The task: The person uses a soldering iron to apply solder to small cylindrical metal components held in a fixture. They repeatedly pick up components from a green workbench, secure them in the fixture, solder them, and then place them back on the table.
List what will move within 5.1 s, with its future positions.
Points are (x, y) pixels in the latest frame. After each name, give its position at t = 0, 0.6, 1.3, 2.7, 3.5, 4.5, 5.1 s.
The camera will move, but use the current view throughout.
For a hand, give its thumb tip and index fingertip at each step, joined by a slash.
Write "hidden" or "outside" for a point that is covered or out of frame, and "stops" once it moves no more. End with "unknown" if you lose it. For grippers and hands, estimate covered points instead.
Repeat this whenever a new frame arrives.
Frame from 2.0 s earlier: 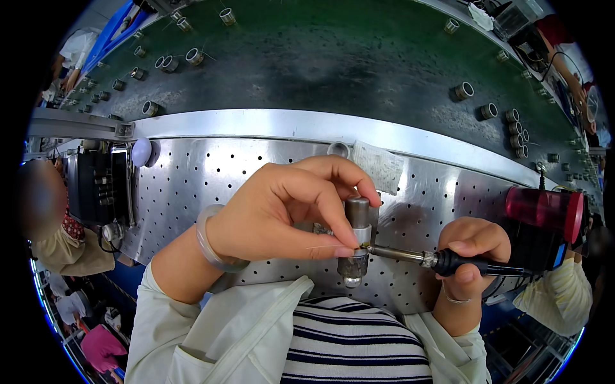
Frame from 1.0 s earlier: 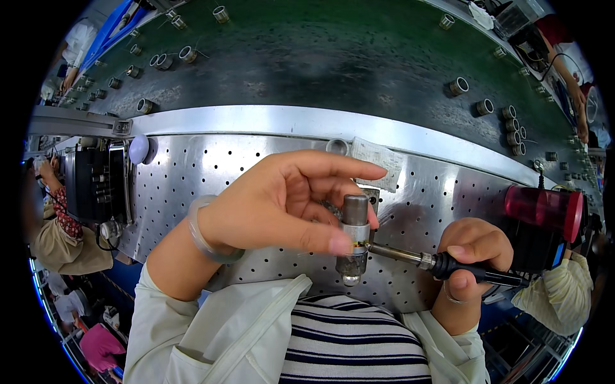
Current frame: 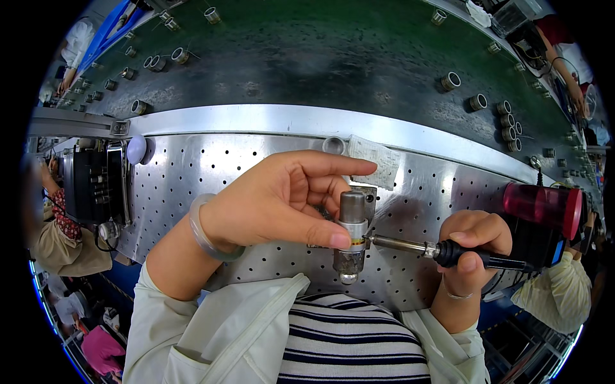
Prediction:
black-handled soldering iron: (446, 252) (446, 258) (451, 260) (478, 240) (478, 243) (459, 264) (461, 267)
cylindrical metal component: (353, 234) (361, 235) (370, 235) (195, 43) stops
cylindrical metal component: (333, 147) (333, 147) (333, 147) (333, 147) (374, 196) (381, 243) (385, 241)
cylindrical metal component: hidden hidden hidden (296, 163) hidden (312, 145) (312, 145)
right hand: (459, 264)/(464, 236) (451, 274)/(459, 243) (455, 278)/(464, 247) (501, 242)/(490, 227) (500, 245)/(487, 232) (465, 276)/(471, 248) (462, 282)/(474, 253)

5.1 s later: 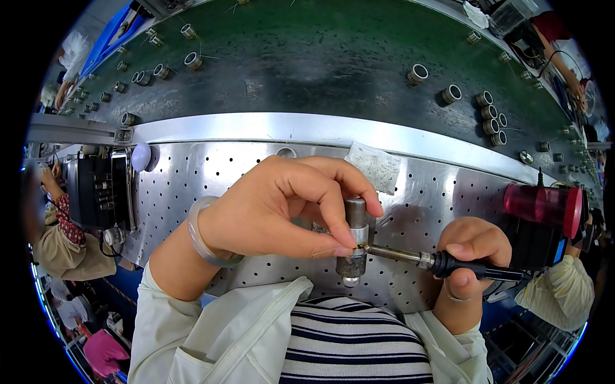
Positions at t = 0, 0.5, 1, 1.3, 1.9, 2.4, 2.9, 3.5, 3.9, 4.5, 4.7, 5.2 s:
black-handled soldering iron: (441, 264) (441, 266) (460, 256) (451, 256) (450, 259) (449, 260) (447, 260) (450, 258) (448, 261) (449, 259) (452, 260) (477, 245)
cylindrical metal component: (357, 237) (357, 239) (359, 240) (359, 239) (361, 239) (363, 238) (365, 237) (366, 238) (367, 238) (367, 237) (369, 237) (221, 40)
left hand: (341, 256)/(340, 245) (349, 245)/(384, 187) (349, 234)/(379, 168) (351, 237)/(383, 177) (353, 240)/(379, 177) (357, 247)/(382, 173) (358, 247)/(383, 173) (359, 246)/(384, 173) (359, 246)/(384, 172) (358, 246)/(382, 172) (361, 246)/(386, 171) (238, 48)/(236, 27)
right hand: (442, 278)/(455, 250) (441, 283)/(455, 254) (472, 267)/(475, 239) (461, 267)/(467, 240) (453, 272)/(463, 244) (455, 273)/(464, 245) (448, 278)/(460, 246) (453, 275)/(463, 242) (449, 278)/(460, 247) (452, 277)/(461, 244) (456, 271)/(466, 243) (497, 253)/(490, 228)

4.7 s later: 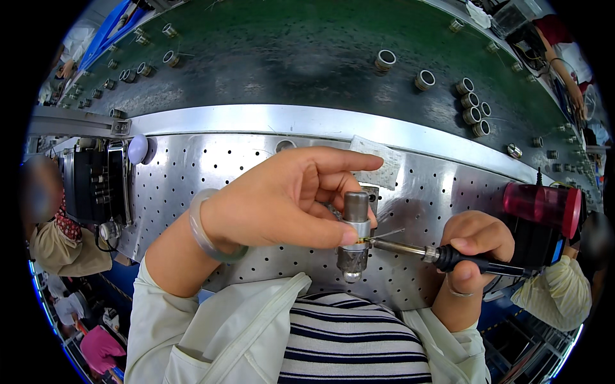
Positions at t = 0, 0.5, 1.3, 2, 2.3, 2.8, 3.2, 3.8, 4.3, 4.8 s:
black-handled soldering iron: (446, 257) (472, 243) (475, 226) (480, 227) (480, 234) (479, 232) (474, 236) (456, 251) stops
cylindrical metal component: (358, 232) (213, 33) (187, 46) stops
cylindrical metal component: (384, 60) (384, 60) (373, 55) (164, 93) stops
cylindrical metal component: (425, 80) (425, 80) (425, 80) (425, 80) (393, 72) (353, 178) (360, 211) (364, 232) (372, 231) (375, 231)
left hand: (350, 241)/(377, 165) (231, 42)/(230, 21) (372, 68)/(380, 51) (367, 74)/(382, 29) (388, 84)/(385, 68) (334, 181)/(364, 150) (352, 217)/(383, 171) (354, 233)/(383, 185) (353, 246)/(362, 230) (354, 253)/(363, 235)
right hand: (450, 270)/(460, 241) (493, 251)/(485, 226) (497, 228)/(487, 216) (502, 230)/(491, 217) (498, 235)/(490, 221) (501, 233)/(488, 222) (496, 238)/(485, 221) (468, 258)/(469, 236) (462, 267)/(466, 237) (462, 268)/(470, 238)

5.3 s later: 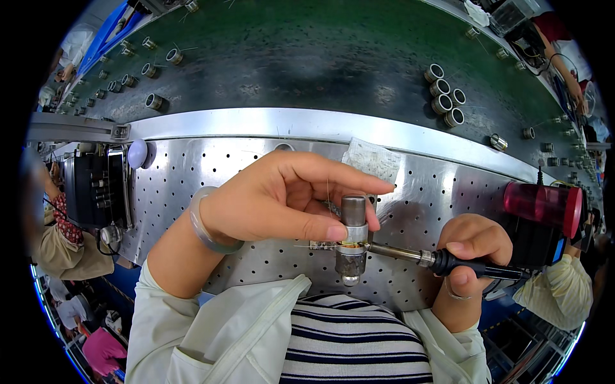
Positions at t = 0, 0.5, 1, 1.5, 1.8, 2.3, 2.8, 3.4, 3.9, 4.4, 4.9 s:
black-handled soldering iron: (442, 262) (445, 263) (455, 253) (457, 255) (452, 255) (452, 260) (454, 256) (488, 235) (494, 234) (490, 233) (486, 242)
cylindrical metal component: (174, 57) (174, 57) (174, 57) (174, 57) (174, 57) (174, 57) (174, 57) (229, 27) (213, 35) stops
cylindrical metal component: (355, 237) (359, 236) (362, 236) (366, 235) (369, 235) (373, 234) (376, 234) (229, 27) (213, 35) stops
cylindrical metal component: (284, 148) (284, 148) (284, 148) (284, 148) (284, 148) (284, 148) (284, 148) (284, 148) (284, 148) (376, 185) (386, 237)
left hand: (342, 238)/(383, 189) (351, 251)/(387, 180) (347, 242)/(382, 176) (352, 242)/(382, 174) (354, 240)/(384, 172) (361, 245)/(386, 175) (366, 242)/(388, 172) (248, 38)/(243, 20) (293, 165)/(304, 114) (370, 188)/(372, 170) (374, 214)/(387, 167)
right hand: (443, 277)/(456, 246) (451, 278)/(460, 247) (466, 267)/(468, 236) (464, 266)/(470, 238) (456, 267)/(466, 239) (455, 276)/(466, 243) (460, 271)/(468, 242) (510, 239)/(497, 222) (515, 236)/(502, 220) (511, 236)/(498, 220) (509, 244)/(494, 228)

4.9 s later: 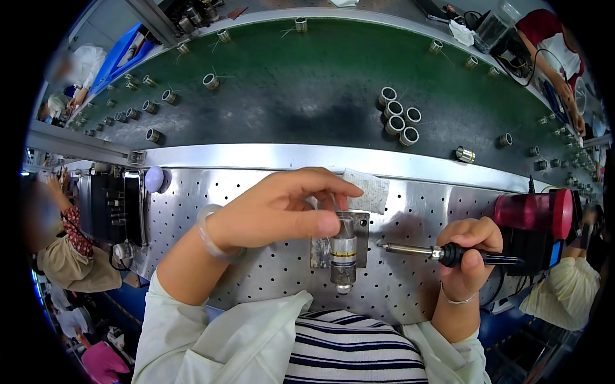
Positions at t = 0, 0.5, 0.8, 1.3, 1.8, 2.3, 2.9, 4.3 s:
black-handled soldering iron: (451, 254) (430, 264) (430, 264) (431, 265) (434, 270) (449, 266) (444, 263) (451, 265)
cylindrical metal component: (343, 251) (349, 251) (350, 249) (353, 248) (356, 250) (359, 250) (362, 250) (372, 248)
left hand: (336, 232)/(355, 193) (340, 260)/(346, 241) (339, 265)/(342, 248) (341, 266)/(345, 252) (352, 252)/(377, 199) (352, 259)/(379, 196) (350, 258)/(376, 195) (365, 257)/(384, 192)
right hand: (472, 255)/(461, 241) (437, 270)/(441, 250) (440, 272)/(443, 249) (438, 275)/(443, 251) (434, 282)/(444, 255) (455, 274)/(459, 252) (455, 271)/(456, 249) (454, 277)/(460, 250)

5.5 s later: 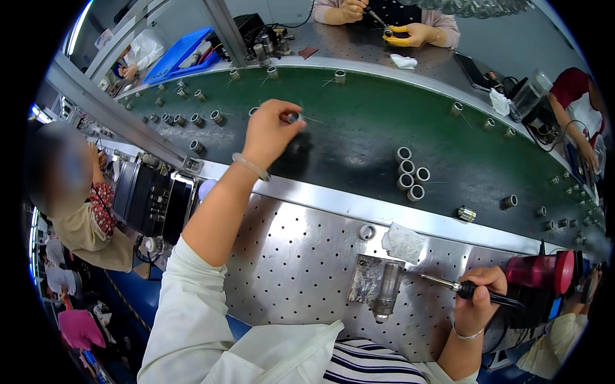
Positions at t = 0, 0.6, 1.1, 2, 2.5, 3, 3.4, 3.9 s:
cylindrical metal component: (291, 117) (304, 117) stops
cylindrical metal component: (403, 155) (402, 153) (272, 158) (278, 162) stops
cylindrical metal component: (405, 181) (405, 181) (405, 181) (368, 187) hidden hidden hidden (349, 219)
cylindrical metal component: (415, 193) (415, 193) (415, 193) (415, 193) (414, 197) (405, 187) (405, 179) (362, 198)
cylindrical metal component: (406, 168) (406, 168) (406, 168) (406, 168) (406, 168) (400, 163) (402, 160) (372, 186)
left hand: (302, 125)/(300, 110) (392, 161)/(415, 150) (284, 165)/(283, 147) (369, 196)/(369, 179) (403, 203)/(403, 189) (392, 192)/(394, 177) (396, 186)/(395, 173) (343, 224)/(355, 208)

